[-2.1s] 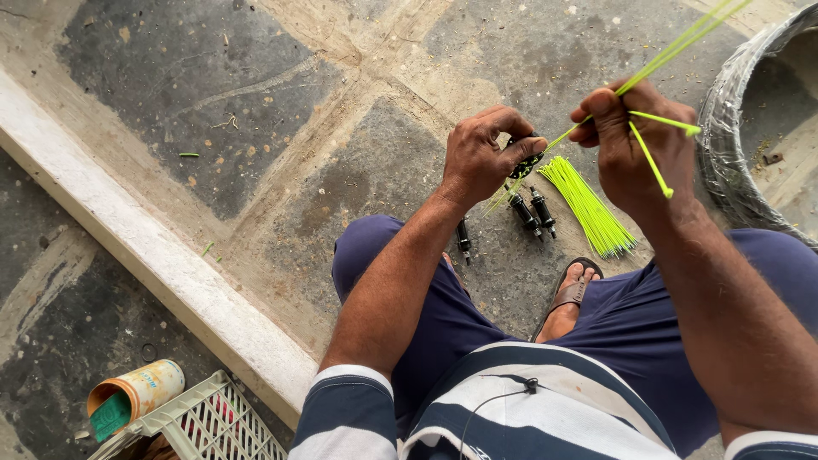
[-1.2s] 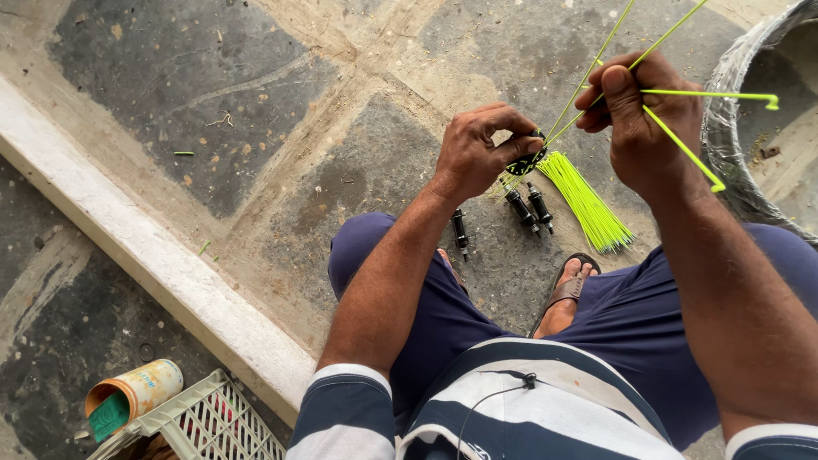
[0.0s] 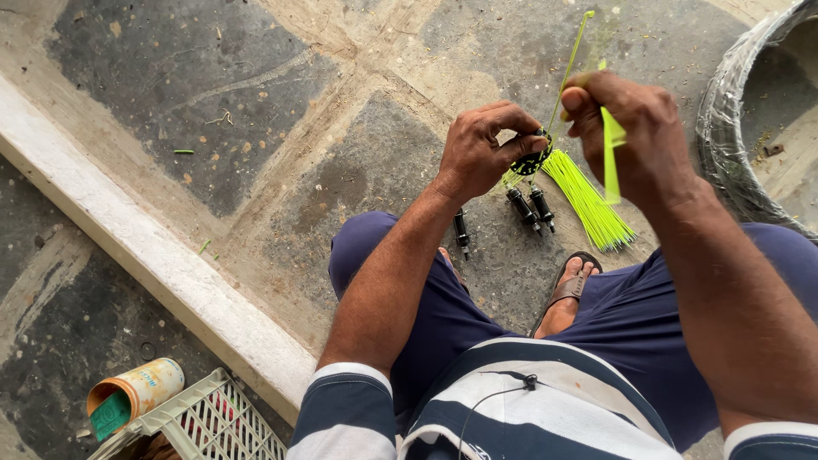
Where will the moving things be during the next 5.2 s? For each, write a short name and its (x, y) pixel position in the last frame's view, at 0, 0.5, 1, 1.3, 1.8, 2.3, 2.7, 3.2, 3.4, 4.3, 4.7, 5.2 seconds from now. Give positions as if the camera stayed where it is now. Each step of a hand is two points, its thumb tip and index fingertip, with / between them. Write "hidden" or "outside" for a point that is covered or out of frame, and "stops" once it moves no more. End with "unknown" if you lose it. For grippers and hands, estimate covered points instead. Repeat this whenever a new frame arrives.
black bicycle hub being laced with spokes: (530, 155) (529, 151) (529, 151) (528, 151) (527, 154) (555, 141) (595, 133) (570, 163) (571, 173) (538, 100) (501, 135) (486, 154)
small bunch of neon yellow spokes: (603, 112) (660, 89) (678, 59) (660, 69) (654, 103) (583, 129) (578, 93) hidden hidden (635, 97) (681, 78) (576, 123)
left hand: (547, 144)/(540, 136) (544, 142)/(538, 132) (546, 142)/(539, 131) (544, 142)/(537, 132) (544, 144)/(536, 136) (590, 130)/(575, 124) (628, 158)/(609, 146) (536, 137)/(545, 105) (549, 89)/(600, 113) (534, 117)/(484, 99) (470, 103)/(457, 119) (452, 120)/(441, 140)
right hand: (576, 85)/(573, 92) (629, 81)/(607, 77) (645, 68)/(611, 86) (619, 75)/(590, 93) (604, 107)/(592, 108) (543, 166)/(560, 152) (585, 133)/(585, 112) (615, 105)/(611, 91) (618, 104)/(616, 92) (604, 131)/(612, 85) (641, 96)/(620, 101) (544, 145)/(544, 140)

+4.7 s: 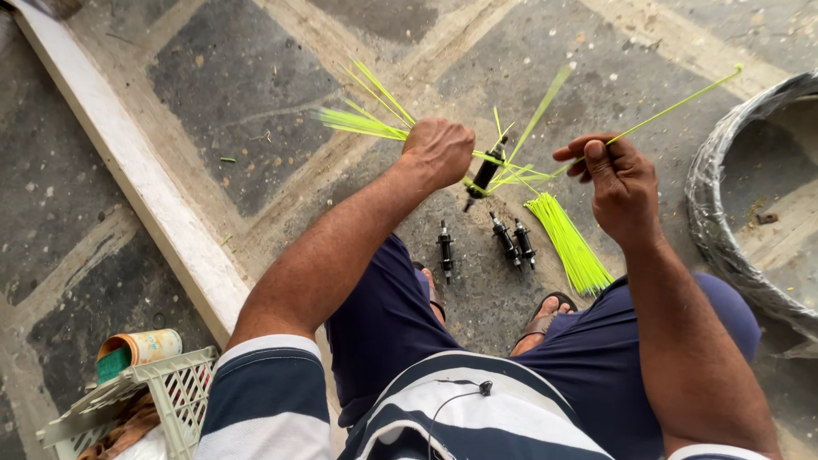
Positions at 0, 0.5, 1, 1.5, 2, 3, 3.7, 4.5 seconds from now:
black bicycle hub being laced with spokes: (486, 172) (471, 188) (468, 198) (470, 173) (482, 173) (466, 162) (460, 177) (481, 206)
small bunch of neon yellow spokes: (626, 133) (550, 168) (550, 167) (597, 144) (594, 127) hidden hidden hidden
large handful of neon yellow spokes: hidden hidden hidden hidden hidden (572, 242) (617, 205) (662, 91)
left hand: (460, 141)/(448, 154) (444, 155)/(432, 170) (436, 171)/(425, 182) (438, 150)/(424, 163) (448, 154)/(436, 161) (425, 156)/(415, 158) (424, 164)/(411, 166) (450, 177)/(438, 178)
right hand: (592, 145)/(575, 148) (519, 184)/(523, 181) (525, 185)/(528, 185) (560, 153)/(549, 159) (562, 132)/(554, 142) (562, 243)/(568, 244) (598, 207)/(603, 201) (662, 87)/(650, 88)

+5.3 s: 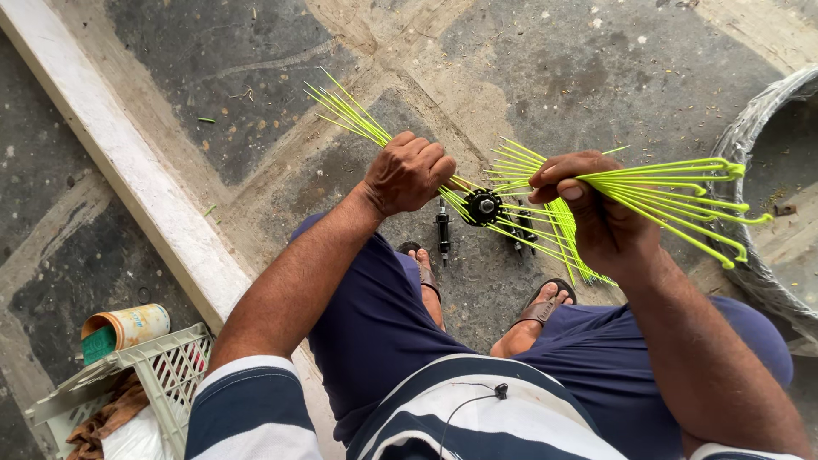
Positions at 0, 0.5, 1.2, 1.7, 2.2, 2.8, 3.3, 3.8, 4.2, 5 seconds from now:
black bicycle hub being laced with spokes: (482, 206) (484, 203) (492, 198) (481, 203) (483, 205) (496, 197) (496, 193) (495, 196) (501, 194) (513, 191)
large handful of neon yellow spokes: (601, 183) (609, 178) (538, 217) (589, 170) (536, 199) (654, 175) (715, 194) (638, 182) (615, 174) (711, 214)
left hand: (460, 176)/(436, 171) (461, 174)/(440, 166) (465, 167)/(445, 161) (455, 168)/(440, 161) (457, 170)/(443, 162) (472, 165)/(450, 159) (472, 167)/(448, 158) (470, 165)/(450, 160) (471, 164)/(455, 157) (481, 158)/(466, 153)
right hand: (568, 189)/(548, 179) (567, 186)/(559, 174) (538, 202)/(532, 192) (569, 174)/(554, 172) (526, 191)/(525, 184) (630, 174)/(602, 174) (694, 190)/(656, 177) (616, 185)/(592, 180) (589, 167)/(572, 172) (678, 206)/(646, 202)

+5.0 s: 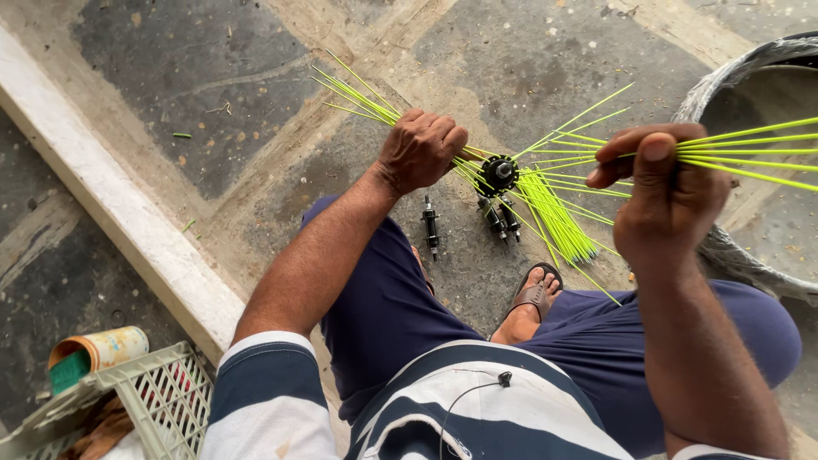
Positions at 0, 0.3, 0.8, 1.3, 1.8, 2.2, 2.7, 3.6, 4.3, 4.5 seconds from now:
black bicycle hub being laced with spokes: (498, 174) (497, 171) (499, 165) (498, 157) (498, 155) (496, 151) (493, 150) (490, 142) stops
large handful of neon yellow spokes: (684, 152) (660, 153) (531, 130) (657, 137) (615, 147) (609, 114) (612, 106) (635, 116) (594, 148) (583, 150)
left hand: (467, 145)/(452, 141) (467, 144)/(449, 139) (469, 137)/(451, 133) (466, 128)/(448, 127) (468, 129)/(450, 124) (463, 124)/(446, 121) (462, 126)/(446, 118) (456, 119)/(439, 117) stops
right hand: (657, 146)/(626, 154) (630, 143)/(605, 157) (530, 140)/(548, 154) (625, 122)/(602, 142) (573, 128)/(557, 151) (566, 101)/(555, 125) (586, 97)/(566, 115) (675, 131)/(646, 144) (551, 136)/(543, 150) (540, 138)/(536, 152)

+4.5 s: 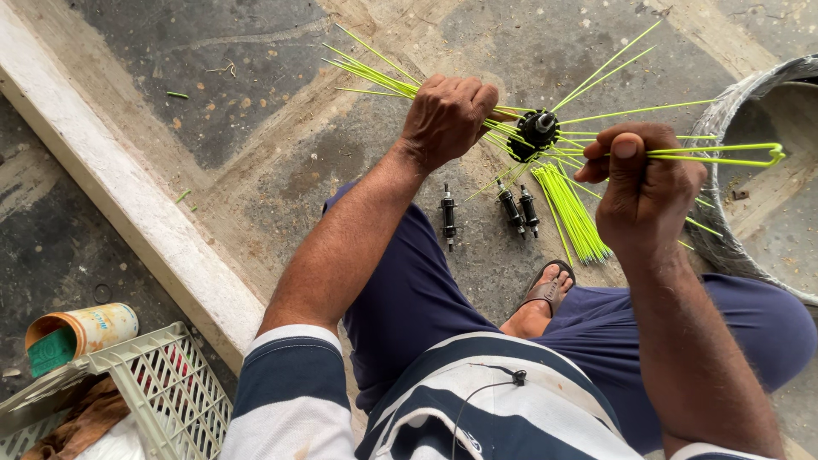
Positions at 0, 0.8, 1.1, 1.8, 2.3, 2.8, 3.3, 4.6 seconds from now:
black bicycle hub being laced with spokes: (534, 133) (533, 132) (535, 131) (532, 127) (529, 129) (525, 130) (527, 137) (519, 148)
large handful of neon yellow spokes: (665, 153) (637, 137) (620, 144) (523, 211) (569, 164) (576, 168) (581, 138) (708, 132)
right hand: (622, 136)/(604, 150) (583, 153)/(603, 126) (581, 144)/(583, 141) (523, 203)/(524, 193) (533, 151)/(533, 145) (550, 156)/(552, 147) (561, 126)/(557, 132) (696, 116)/(649, 116)

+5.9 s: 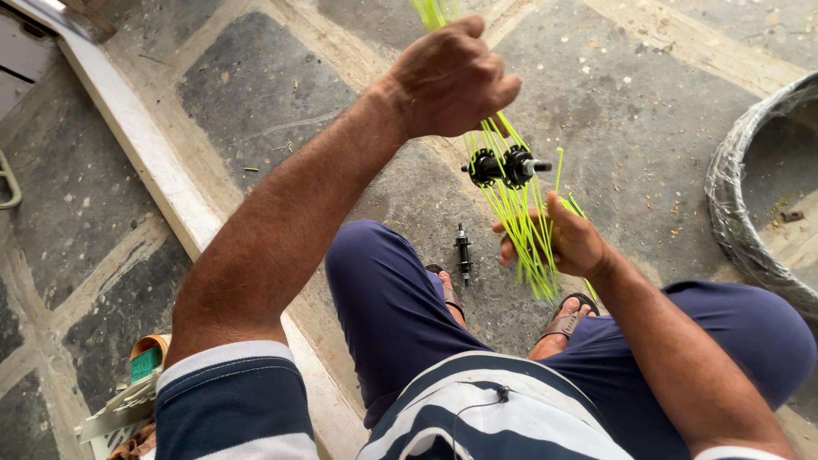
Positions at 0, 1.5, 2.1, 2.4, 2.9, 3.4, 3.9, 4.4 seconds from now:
black bicycle hub being laced with spokes: (504, 167) (522, 205) (469, 171) (472, 173) (472, 169) (466, 161) (454, 154) (447, 161)
large handful of neon yellow spokes: (555, 204) (653, 187) (613, 135) (561, 118) (546, 112) hidden hidden hidden
left hand: (509, 93)/(470, 99) (551, 206)/(540, 197) (463, 120)/(470, 132) (465, 121)/(471, 133) (465, 118)/(471, 132) (451, 111)/(460, 123) (425, 116)/(434, 111) (416, 121)/(424, 124)
right hand: (556, 196)/(496, 229) (525, 233)/(556, 190) (588, 152)/(599, 142) (533, 122)/(548, 117) (511, 117)/(517, 115) (478, 187)/(490, 183) (586, 144)/(588, 147) (572, 252)/(588, 248)

